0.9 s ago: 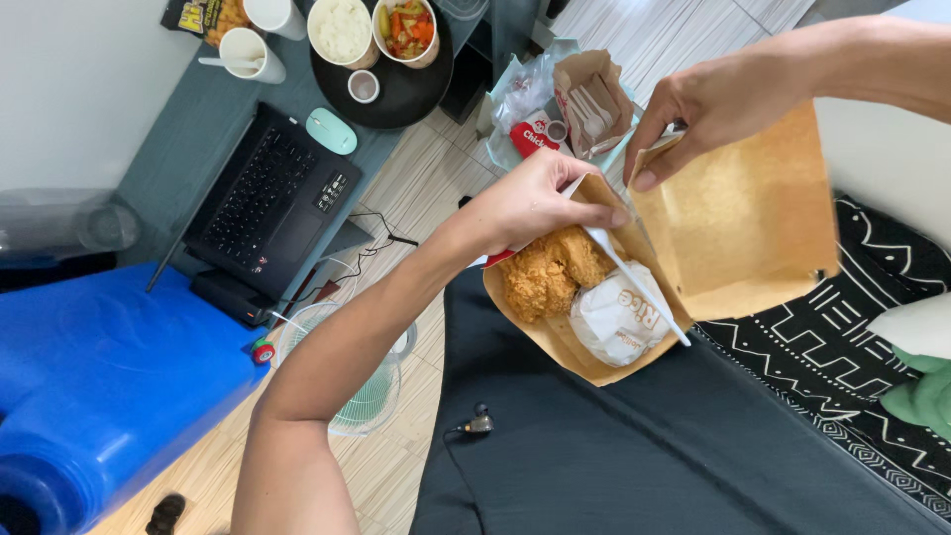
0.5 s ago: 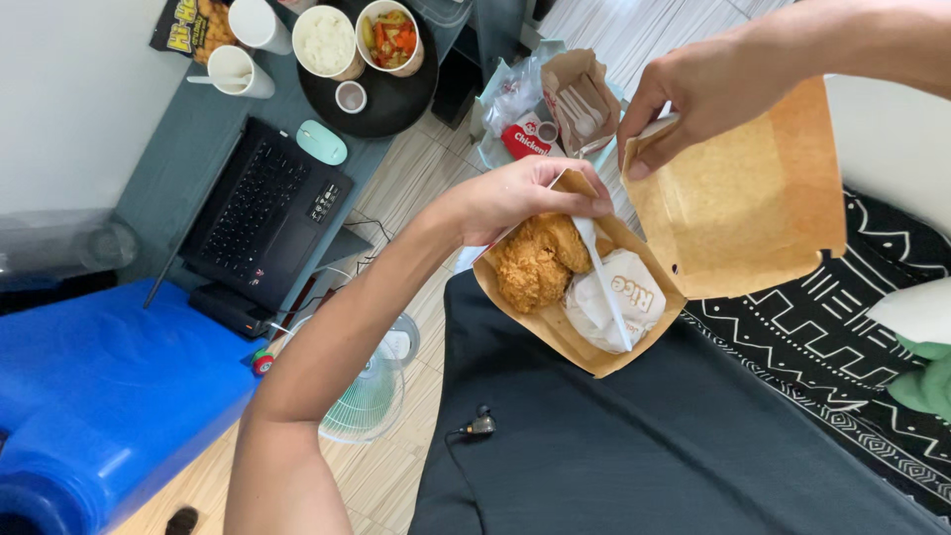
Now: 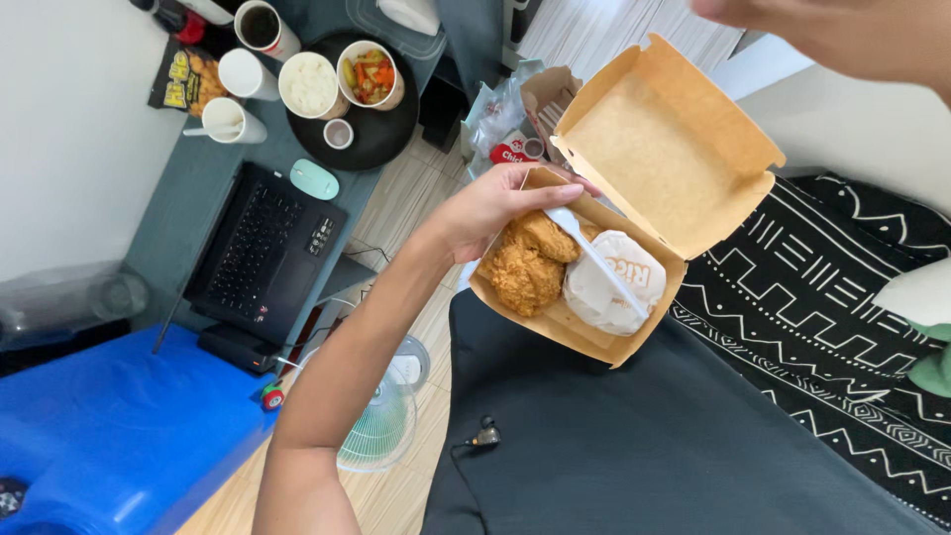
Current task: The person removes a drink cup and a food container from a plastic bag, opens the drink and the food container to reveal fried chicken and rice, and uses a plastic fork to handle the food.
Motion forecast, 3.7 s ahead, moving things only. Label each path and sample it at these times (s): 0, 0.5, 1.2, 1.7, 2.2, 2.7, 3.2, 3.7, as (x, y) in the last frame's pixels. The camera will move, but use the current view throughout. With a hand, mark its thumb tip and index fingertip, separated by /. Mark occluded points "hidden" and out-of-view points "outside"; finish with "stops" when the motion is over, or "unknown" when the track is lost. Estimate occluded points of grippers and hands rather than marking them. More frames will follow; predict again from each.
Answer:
cardboard food box with fried chicken, rice and fork: (576, 270) (615, 288) (634, 302) (628, 267) (547, 214) (345, 191) (202, 199) (79, 253)
brown cardboard box lid: (669, 146) (722, 173) (779, 189) (835, 138) (835, 37) (484, 45) (327, 48) (70, 35)
left hand: (576, 192)/(594, 195) (622, 217)/(632, 225) (638, 228)/(646, 234) (611, 188)/(626, 194) (498, 139)/(519, 140) (252, 184)/(274, 163) (109, 241)/(126, 213) outside/(13, 290)
right hand: (700, 42)/(722, 25) (732, 165)/(716, 170) (808, 179)/(788, 179) (862, 126)/(842, 122) (862, 23)/(841, 18) (503, 24)/(495, 18) (340, 38)/(337, 31) outside

